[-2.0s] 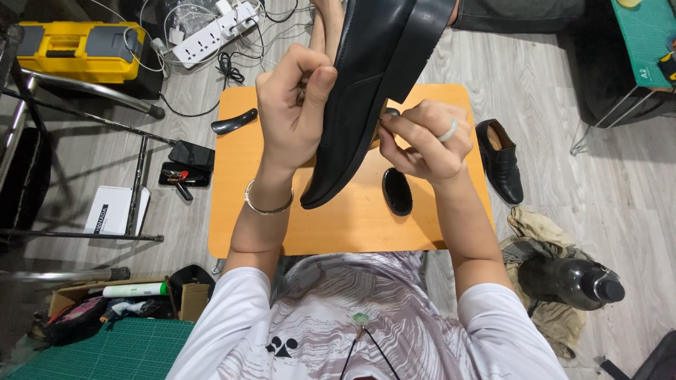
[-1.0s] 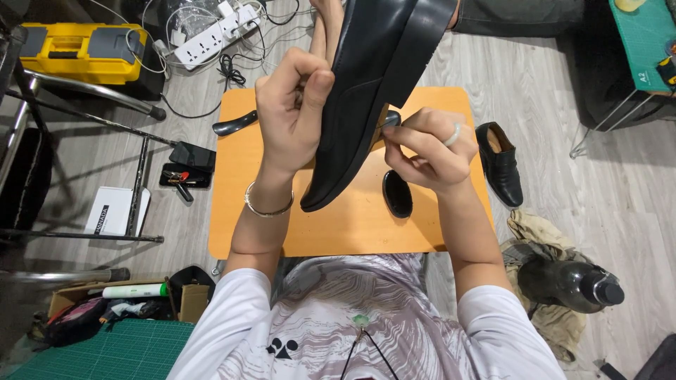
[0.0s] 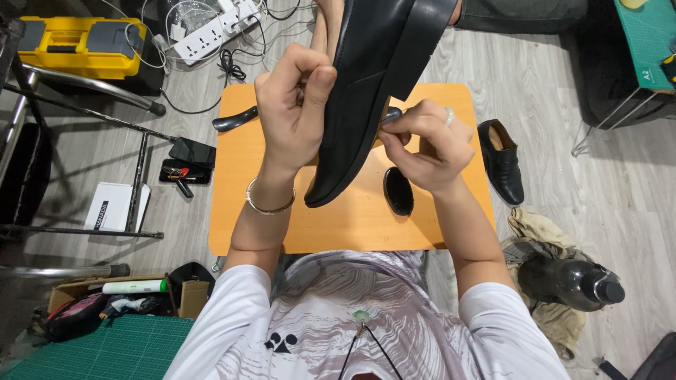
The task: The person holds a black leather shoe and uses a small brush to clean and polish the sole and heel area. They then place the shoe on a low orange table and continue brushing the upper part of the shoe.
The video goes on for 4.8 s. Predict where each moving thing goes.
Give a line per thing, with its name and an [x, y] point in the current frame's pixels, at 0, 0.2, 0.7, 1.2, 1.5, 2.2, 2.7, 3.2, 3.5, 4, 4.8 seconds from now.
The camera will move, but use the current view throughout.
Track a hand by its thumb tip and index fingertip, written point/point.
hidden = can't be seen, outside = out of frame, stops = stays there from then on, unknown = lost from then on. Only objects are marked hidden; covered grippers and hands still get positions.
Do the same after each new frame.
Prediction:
right hand: [383, 130]/[392, 128] [380, 134]/[387, 130] [383, 134]/[390, 135] [394, 116]/[395, 118] [398, 112]/[400, 112] [408, 123]/[415, 112] [406, 127]/[407, 125] [395, 132]/[400, 131] [408, 130]/[408, 127] [384, 136]/[393, 100] [397, 115]/[396, 121]

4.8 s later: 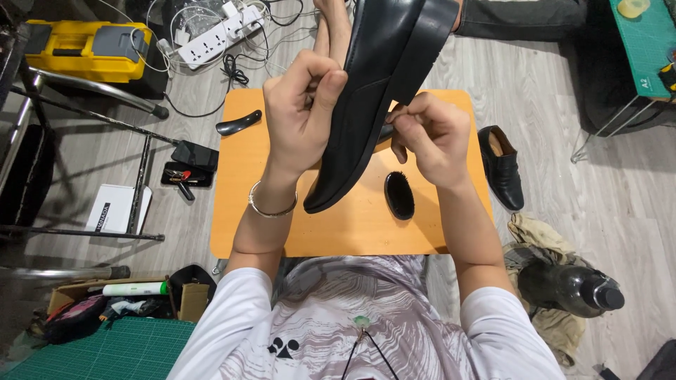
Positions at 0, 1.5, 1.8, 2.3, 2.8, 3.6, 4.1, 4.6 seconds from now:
black leather slip-on shoe: [370, 89] [348, 114] [356, 117] [358, 116] [350, 119] stops
black oval shoe brush: [399, 195] [435, 147] [459, 116] [407, 172] [400, 179] [401, 181] [397, 187] [398, 188]
left hand: [344, 73]/[340, 87] [345, 71]/[341, 87] [352, 72]/[341, 93] [355, 78]/[349, 96] [345, 86]/[333, 105] [345, 87]/[336, 106] [348, 92]/[340, 110] [350, 93]/[341, 108]
right hand: [402, 119]/[401, 126] [418, 167]/[434, 123] [441, 138]/[484, 95] [392, 171]/[366, 126] [390, 184]/[359, 131] [391, 188]/[359, 129] [388, 193]/[354, 132] [392, 193]/[359, 160]

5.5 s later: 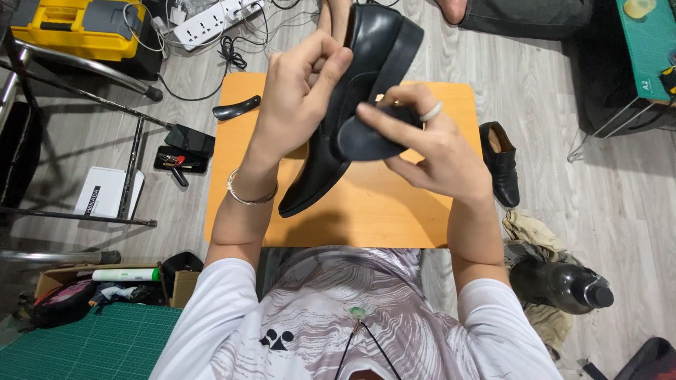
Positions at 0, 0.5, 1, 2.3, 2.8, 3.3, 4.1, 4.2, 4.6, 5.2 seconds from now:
black oval shoe brush: [378, 134] [383, 107] [397, 110] [370, 164] [367, 159] [399, 111] [378, 147] [367, 174] [412, 106] [392, 126]
left hand: [347, 57]/[340, 76] [351, 60]/[343, 82] [358, 70]/[345, 92] [357, 73]/[345, 94] [356, 75]/[345, 95] [357, 77]/[345, 96] [355, 73]/[342, 94] [355, 75]/[343, 94] [354, 71]/[339, 93] [354, 73]/[347, 92]
right hand: [387, 152]/[364, 112] [370, 130]/[381, 81] [385, 131]/[398, 84] [369, 187]/[360, 133] [358, 182]/[360, 128] [381, 133]/[408, 86] [365, 175]/[374, 113] [365, 198]/[356, 139] [390, 112]/[424, 73] [377, 152]/[393, 97]

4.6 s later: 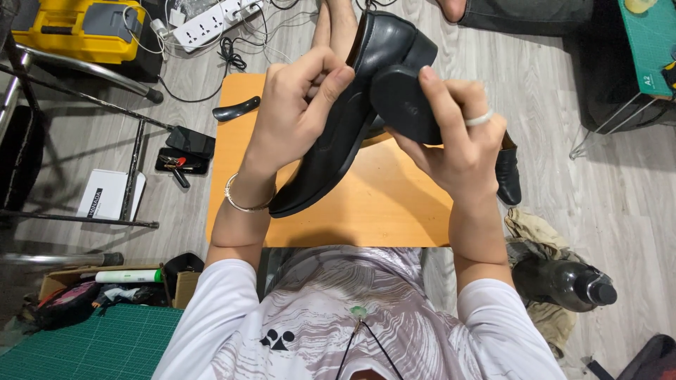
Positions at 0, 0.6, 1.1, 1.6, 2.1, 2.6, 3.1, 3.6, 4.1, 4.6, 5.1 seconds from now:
black oval shoe brush: [410, 106] [390, 126] [363, 176] [379, 140] [412, 103] [479, 92] [364, 171] [374, 166] [372, 161] [388, 152] [394, 127]
right hand: [388, 112]/[422, 73] [376, 152]/[391, 97] [365, 204]/[349, 145] [367, 168]/[376, 106] [391, 119]/[426, 63] [432, 128]/[508, 56] [365, 193]/[355, 136] [375, 192]/[363, 131] [374, 183]/[365, 127] [383, 175]/[377, 117] [374, 159]/[391, 93]

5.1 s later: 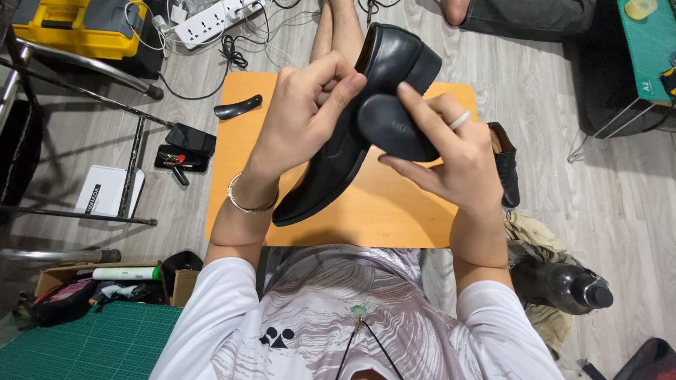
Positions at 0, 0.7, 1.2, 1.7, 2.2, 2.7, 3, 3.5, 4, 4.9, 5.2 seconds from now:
black oval shoe brush: [399, 127] [377, 176] [371, 176] [369, 169] [377, 146] [404, 110] [373, 153] [363, 173] [364, 171] [400, 115] [381, 148]
right hand: [378, 159]/[398, 93] [377, 197]/[367, 135] [371, 202]/[360, 141] [366, 194]/[361, 135] [367, 169]/[381, 114] [384, 126]/[421, 81] [365, 173]/[373, 118] [361, 195]/[354, 139] [360, 194]/[356, 134] [378, 147]/[406, 85] [372, 176]/[374, 115]

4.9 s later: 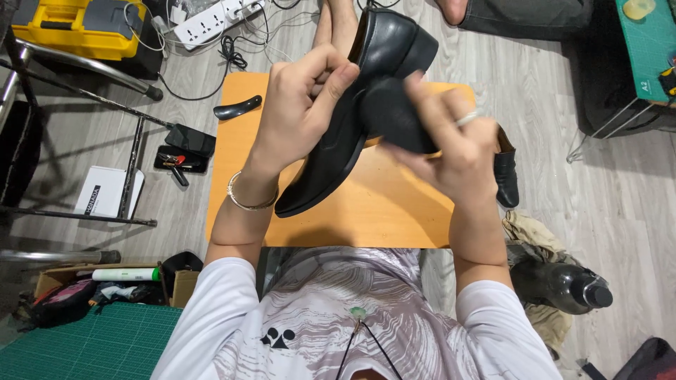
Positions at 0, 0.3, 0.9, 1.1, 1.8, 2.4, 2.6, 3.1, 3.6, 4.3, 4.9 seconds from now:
black leather slip-on shoe: [356, 108] [360, 108] [357, 111] [354, 112] [354, 114] [342, 105] [319, 99] [346, 182] stops
black oval shoe brush: [399, 114] [385, 146] [381, 155] [406, 115] [416, 108] [498, 69] [607, 54] [476, 74] [466, 118] [429, 125] [426, 132]
left hand: [356, 70]/[343, 92] [359, 76]/[346, 96] [359, 75]/[346, 95] [357, 74]/[346, 96] [358, 79]/[348, 97] [330, 67]/[326, 87] [301, 68]/[300, 81] [379, 206]/[381, 186] [353, 207]/[375, 157] [354, 199]/[367, 161] [357, 198]/[362, 170]
right hand: [377, 145]/[404, 84] [372, 175]/[373, 114] [370, 183]/[367, 120] [381, 135]/[404, 82] [381, 125]/[418, 74] [440, 91]/[517, 38] [552, 89]/[614, 24] [452, 102]/[481, 57] [422, 139]/[474, 102] [417, 135]/[429, 122] [497, 66]/[470, 52]

